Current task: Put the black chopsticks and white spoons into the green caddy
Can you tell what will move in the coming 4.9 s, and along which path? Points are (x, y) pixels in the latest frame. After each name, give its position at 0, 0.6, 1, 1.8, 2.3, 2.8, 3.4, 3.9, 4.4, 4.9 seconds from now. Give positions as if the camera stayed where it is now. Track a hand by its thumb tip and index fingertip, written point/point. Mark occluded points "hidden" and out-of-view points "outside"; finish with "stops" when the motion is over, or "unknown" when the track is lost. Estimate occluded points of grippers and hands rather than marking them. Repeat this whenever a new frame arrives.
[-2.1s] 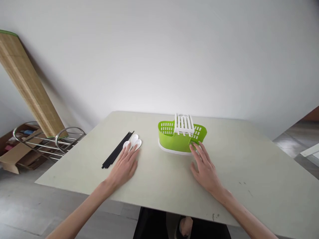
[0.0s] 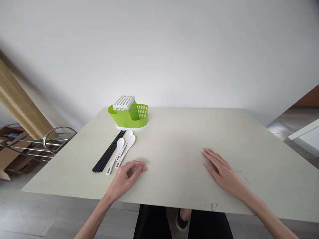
left hand: (142, 167)/(146, 167) (153, 166)/(156, 165) (152, 166)/(155, 165) (152, 166)/(155, 166) (136, 149)/(137, 147) (122, 125)/(117, 113) (118, 126)/(111, 115) (114, 148)/(106, 146) (110, 156)/(105, 156) (102, 157)/(101, 155)

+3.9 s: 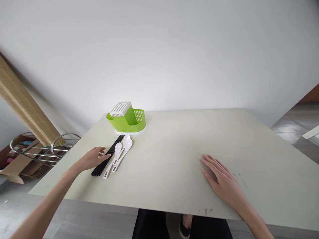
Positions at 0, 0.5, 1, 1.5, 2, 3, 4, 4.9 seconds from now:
green utensil caddy: (127, 120) (127, 120) (127, 120) (127, 120) (127, 120) (127, 120) (175, 118) (178, 119)
pair of black chopsticks: (108, 153) (107, 154) (107, 150) (105, 145) (151, 154) (158, 161) stops
pair of black chopsticks: (109, 155) (108, 155) (108, 151) (106, 146) (152, 155) (163, 164) stops
pair of black chopsticks: (111, 155) (109, 156) (109, 151) (107, 146) (153, 156) (169, 166) stops
white soup spoon: (114, 159) (114, 159) (114, 159) (114, 159) hidden hidden hidden (125, 146)
white soup spoon: (123, 147) (123, 147) (123, 147) (123, 147) (123, 147) hidden hidden (128, 143)
white soup spoon: (123, 154) (123, 154) (123, 154) (123, 154) (123, 154) hidden hidden (130, 144)
left hand: (112, 153)/(106, 151) (108, 160)/(105, 160) (101, 161)/(101, 160) (103, 158)/(103, 156) (142, 167)/(143, 165) (152, 141)/(145, 133) (179, 114)/(173, 101) (126, 152)/(121, 156)

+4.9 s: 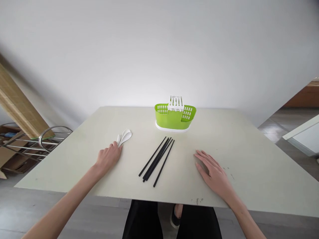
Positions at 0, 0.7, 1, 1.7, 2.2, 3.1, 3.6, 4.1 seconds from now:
green utensil caddy: (174, 117) (174, 117) (174, 117) (174, 117) (174, 117) (174, 117) (176, 117) (182, 119)
pair of black chopsticks: (154, 157) (154, 157) (154, 157) (154, 157) (154, 157) (154, 157) (152, 154) (142, 150)
white soup spoon: (120, 141) (183, 148) (187, 151) (186, 152) (182, 160) stops
white soup spoon: (123, 137) (187, 143) (191, 148) (192, 148) (189, 155) stops
white soup spoon: (125, 139) (189, 147) (195, 152) (196, 157) (192, 163) stops
left hand: (121, 146)/(116, 150) (183, 155)/(177, 156) (187, 160)/(183, 160) (190, 164)/(181, 160) (164, 146)/(160, 143) (150, 162)/(147, 158) (146, 160)/(146, 158) (131, 160)/(131, 165)

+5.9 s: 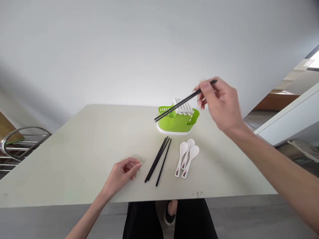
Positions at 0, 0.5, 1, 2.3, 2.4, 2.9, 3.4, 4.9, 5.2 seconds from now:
pair of black chopsticks: (185, 100) (167, 104) (166, 104) (171, 104) stops
pair of black chopsticks: (157, 159) (157, 159) (157, 159) (157, 149) (157, 148) (175, 161) (177, 174) (194, 82) (176, 99)
left hand: (143, 164)/(142, 168) (141, 165)/(141, 173) (142, 165)/(140, 174) (138, 161)/(141, 165) (136, 160)/(139, 165) (169, 180)/(163, 189) (170, 196)/(165, 205) (136, 159)/(139, 163) (136, 161)/(138, 166)
right hand: (199, 83)/(193, 96) (165, 92)/(168, 99) (164, 94)/(167, 99) (193, 186)/(194, 189) (192, 187)/(193, 190) (181, 177)/(173, 169) (175, 159)/(166, 169) (206, 63)/(203, 75) (176, 85)/(179, 90)

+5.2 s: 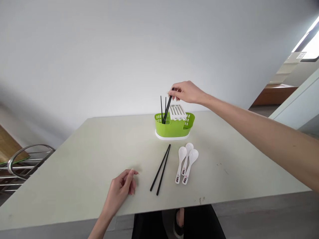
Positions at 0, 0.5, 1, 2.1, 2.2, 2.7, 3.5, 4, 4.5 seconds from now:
pair of black chopsticks: (168, 106) (162, 109) stops
pair of black chopsticks: (161, 169) (161, 169) (161, 169) (161, 169) (161, 169) (165, 165) (150, 159) (160, 149) (160, 155)
left hand: (135, 171)/(138, 176) (136, 172)/(139, 178) (137, 172)/(139, 180) (137, 172)/(139, 179) (139, 172)/(140, 180) (163, 167)/(159, 167) (141, 170)/(141, 177) (164, 153)/(164, 156) (151, 138)/(151, 140)
right hand: (167, 94)/(171, 98) (159, 95)/(162, 98) (157, 98)/(161, 101) (168, 102)/(164, 99) (174, 114)/(169, 114) (195, 168)/(194, 173) (197, 192)/(193, 198) (169, 178)/(164, 183) (178, 178)/(176, 191)

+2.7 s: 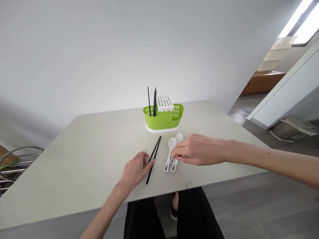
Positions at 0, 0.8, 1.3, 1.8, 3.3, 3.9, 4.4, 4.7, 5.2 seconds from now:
pair of black chopsticks: (154, 157) (139, 153) (144, 143) (145, 148) (148, 102) stops
white soup spoon: (170, 153) (170, 153) (170, 153) (170, 153) (170, 153) (169, 152) (150, 140) (132, 97) (132, 96)
left hand: (152, 160)/(148, 160) (130, 165)/(130, 171) (148, 146)/(150, 149) (135, 132)/(136, 134) (141, 98)/(140, 99) (174, 141)/(171, 138) (158, 125)/(155, 128) (126, 88)/(124, 88) (125, 85)/(124, 87)
right hand: (178, 158)/(178, 163) (180, 180)/(177, 186) (151, 169)/(149, 175) (160, 168)/(160, 181) (196, 151)/(195, 155) stops

